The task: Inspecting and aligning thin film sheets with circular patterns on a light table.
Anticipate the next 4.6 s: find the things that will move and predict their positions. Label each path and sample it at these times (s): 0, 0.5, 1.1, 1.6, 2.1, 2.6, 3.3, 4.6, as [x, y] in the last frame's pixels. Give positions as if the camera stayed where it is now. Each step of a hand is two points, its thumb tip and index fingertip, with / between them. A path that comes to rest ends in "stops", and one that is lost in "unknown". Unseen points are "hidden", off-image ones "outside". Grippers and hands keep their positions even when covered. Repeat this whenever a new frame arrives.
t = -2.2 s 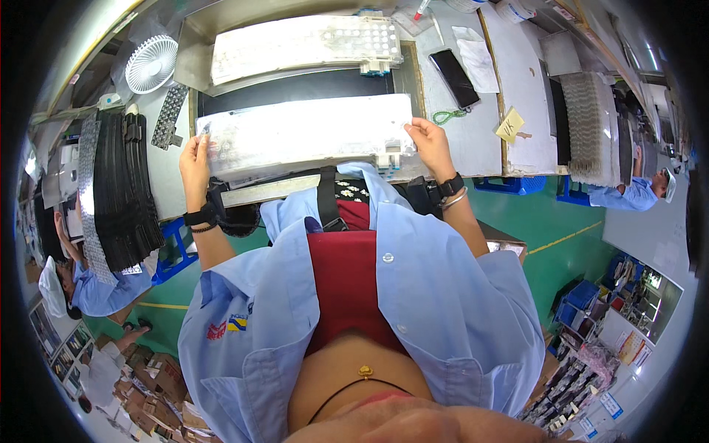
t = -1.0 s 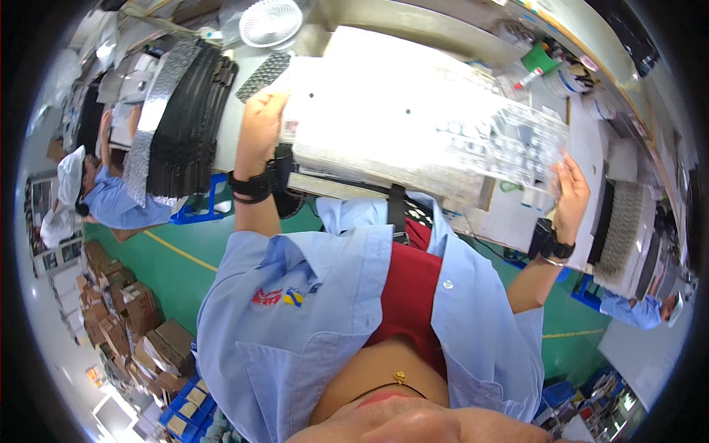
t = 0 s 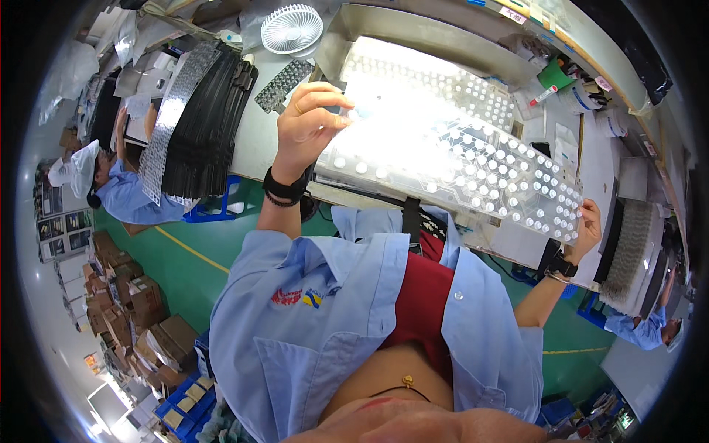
clear film sheet with circular patterns: [454, 164] [454, 153] [458, 147] [454, 141] [441, 92] [441, 83] stops
left hand: [347, 121]/[343, 123] [335, 110]/[333, 109] [307, 99]/[306, 99] [309, 97]/[307, 95] [350, 56]/[344, 55] [356, 43]/[352, 46] [354, 56]/[348, 49] [344, 147]/[337, 121]
right hand: [576, 210]/[579, 209] [573, 209]/[577, 206] [566, 200]/[569, 201] [554, 193]/[557, 194] [517, 132]/[516, 131] [516, 124]/[515, 128] [505, 125]/[508, 131] [487, 181]/[499, 164]

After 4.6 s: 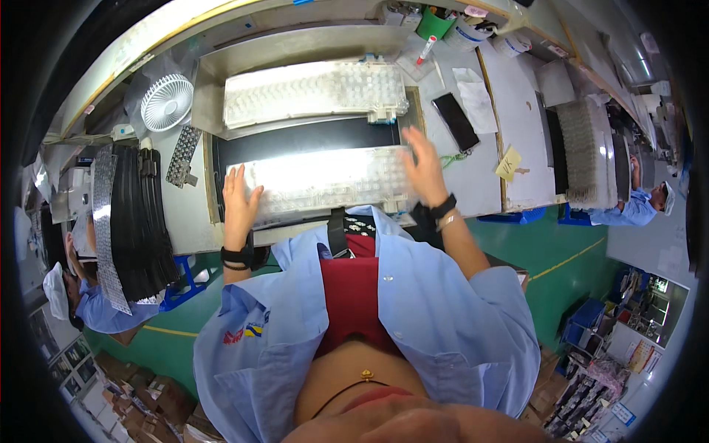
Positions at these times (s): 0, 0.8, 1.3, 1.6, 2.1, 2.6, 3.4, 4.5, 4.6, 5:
clear film sheet with circular patterns: [327, 179] [327, 179] [327, 179] [327, 179] [327, 179] [327, 179] [309, 163] [335, 120] [344, 110] [350, 149]
left hand: [256, 187]/[239, 167] [236, 95]/[225, 99] [246, 99]/[223, 88] [258, 107]/[237, 88] [245, 101]/[226, 91] [311, 193]/[304, 166] [195, 173]/[192, 172] [217, 160]/[212, 142] [226, 159]/[209, 146] [233, 163]/[228, 172]
right hand: [399, 157]/[404, 136] [397, 82]/[403, 88] [406, 88]/[419, 80] [392, 88]/[405, 77] [402, 85]/[407, 81] [349, 189]/[341, 161] [423, 157]/[417, 145] [484, 107]/[481, 94] [491, 111]/[492, 98] [500, 134]/[504, 134]

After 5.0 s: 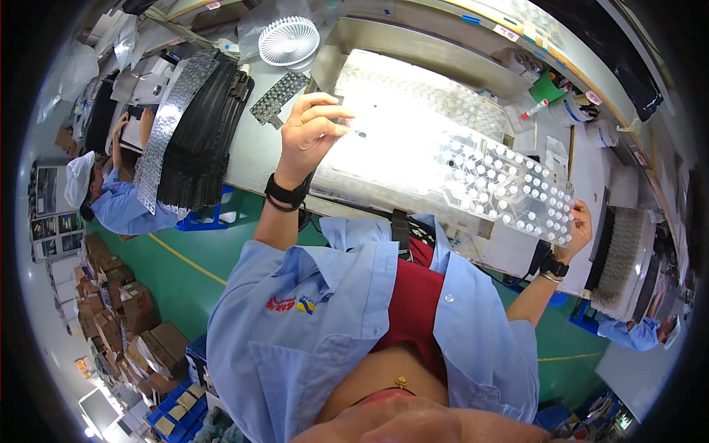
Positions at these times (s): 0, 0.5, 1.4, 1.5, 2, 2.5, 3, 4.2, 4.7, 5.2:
clear film sheet with circular patterns: [449, 166] [451, 159] [450, 157] [450, 156] [426, 163] [425, 101] [430, 88] stops
clear film sheet with circular patterns: [400, 186] [400, 186] [400, 186] [400, 186] [400, 186] [400, 186] [400, 186] [404, 138] [431, 135] [464, 147]
left hand: [344, 126]/[339, 131] [332, 117]/[327, 119] [303, 111]/[298, 110] [301, 110]/[297, 109] [335, 136]/[338, 128] [346, 73]/[345, 62] [336, 82]/[329, 69] [261, 101]/[257, 99] [297, 112]/[297, 95] [340, 124]/[330, 106]
right hand: [568, 212]/[571, 213] [562, 213]/[567, 212] [548, 200]/[552, 202] [546, 200]/[551, 201] [501, 192]/[504, 189] [496, 127]/[499, 126] [512, 156]/[516, 154] [524, 185]/[525, 165] [560, 182]/[561, 165] [570, 194]/[574, 190]

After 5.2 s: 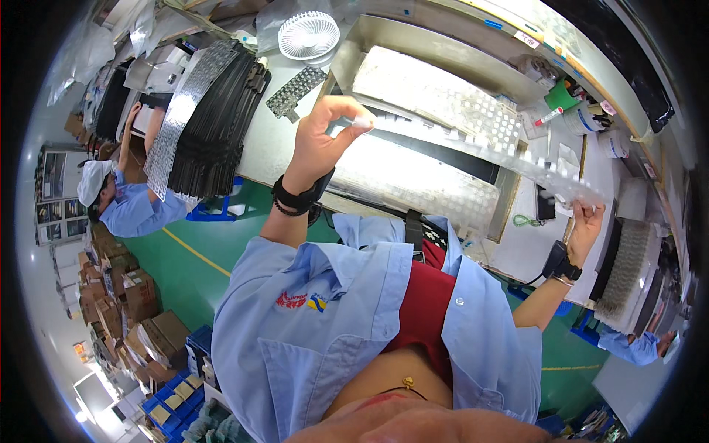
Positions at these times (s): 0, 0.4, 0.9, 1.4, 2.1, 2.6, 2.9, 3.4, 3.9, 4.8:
clear film sheet with circular patterns: [482, 150] [467, 175] [460, 168] [459, 164] [454, 123] [447, 103] [445, 103] [448, 104] [447, 91] [447, 91]
clear film sheet with circular patterns: [412, 182] [412, 182] [412, 182] [412, 182] [412, 182] [412, 182] [412, 182] [412, 182] [413, 181] [430, 157]
left hand: [362, 120]/[353, 101] [369, 131]/[363, 135] [345, 116]/[343, 117] [326, 109]/[323, 111] [343, 82]/[342, 85] [369, 61]/[362, 63] [372, 66]/[364, 61] [384, 67]/[373, 52] [343, 157]/[326, 138] [309, 115]/[304, 110]
right hand: [581, 202]/[585, 199] [577, 224]/[580, 223] [568, 219]/[572, 218] [557, 216]/[560, 215] [533, 177]/[534, 174] [513, 144]/[511, 147] [511, 142]/[512, 149] [520, 146]/[526, 144] [485, 224]/[494, 213] [538, 204]/[542, 188]

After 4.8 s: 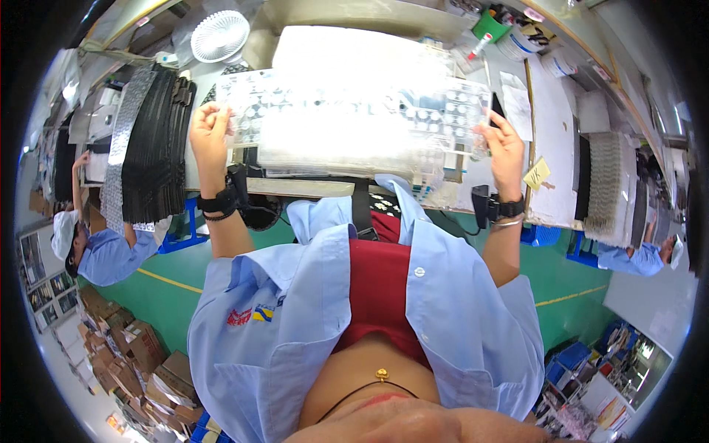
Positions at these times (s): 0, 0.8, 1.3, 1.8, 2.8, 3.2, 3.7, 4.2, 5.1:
clear film sheet with circular patterns: [354, 111] [399, 93] [389, 107] [387, 96] [398, 92] [382, 76] [372, 50] [371, 51] [362, 44]
left hand: [227, 109]/[222, 105] [282, 98]/[268, 74] [277, 92]/[270, 94] [263, 89]/[259, 88] [243, 95]/[237, 96] [258, 72]/[257, 69] [295, 52]/[276, 37] [302, 55]/[279, 43] [269, 146]/[253, 134]
right hand: [486, 129]/[485, 112] [528, 137]/[529, 125] [531, 145]/[532, 142] [527, 139]/[528, 135] [508, 127]/[509, 123] [480, 103]/[479, 98] [453, 76]/[451, 71] [448, 76]/[457, 63] [440, 162]/[445, 152]

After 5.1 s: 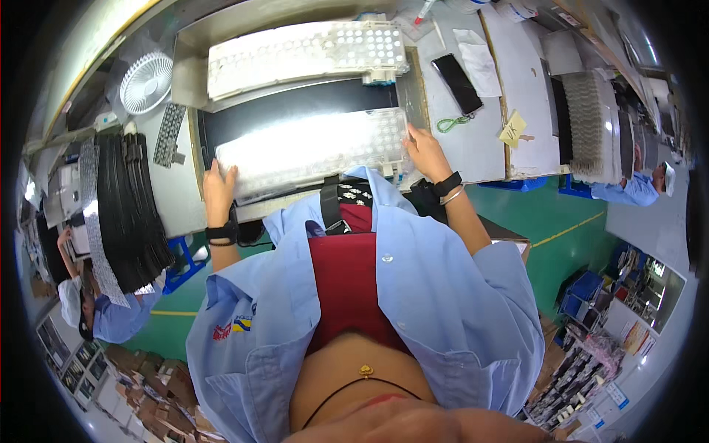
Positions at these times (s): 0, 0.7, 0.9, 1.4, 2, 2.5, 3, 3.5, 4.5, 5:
clear film sheet with circular patterns: [312, 150] [293, 125] [282, 113] [300, 100] [318, 95] [334, 107] [352, 117] [365, 118] [339, 119] [332, 120]
left hand: [233, 170]/[214, 162] [172, 155]/[169, 150] [151, 156]/[149, 150] [152, 152]/[146, 140] [175, 143]/[175, 124] [194, 150]/[190, 130] [205, 147]/[201, 121] [225, 146]/[216, 155] [194, 143]/[190, 148] [181, 145]/[178, 149]
right hand: [407, 139]/[411, 126] [420, 118]/[415, 101] [428, 108]/[424, 89] [463, 89]/[457, 68] [487, 86]/[483, 70] [495, 103]/[490, 87] [504, 109]/[499, 95] [512, 123]/[515, 122] [499, 121]/[502, 118] [481, 122]/[487, 122]

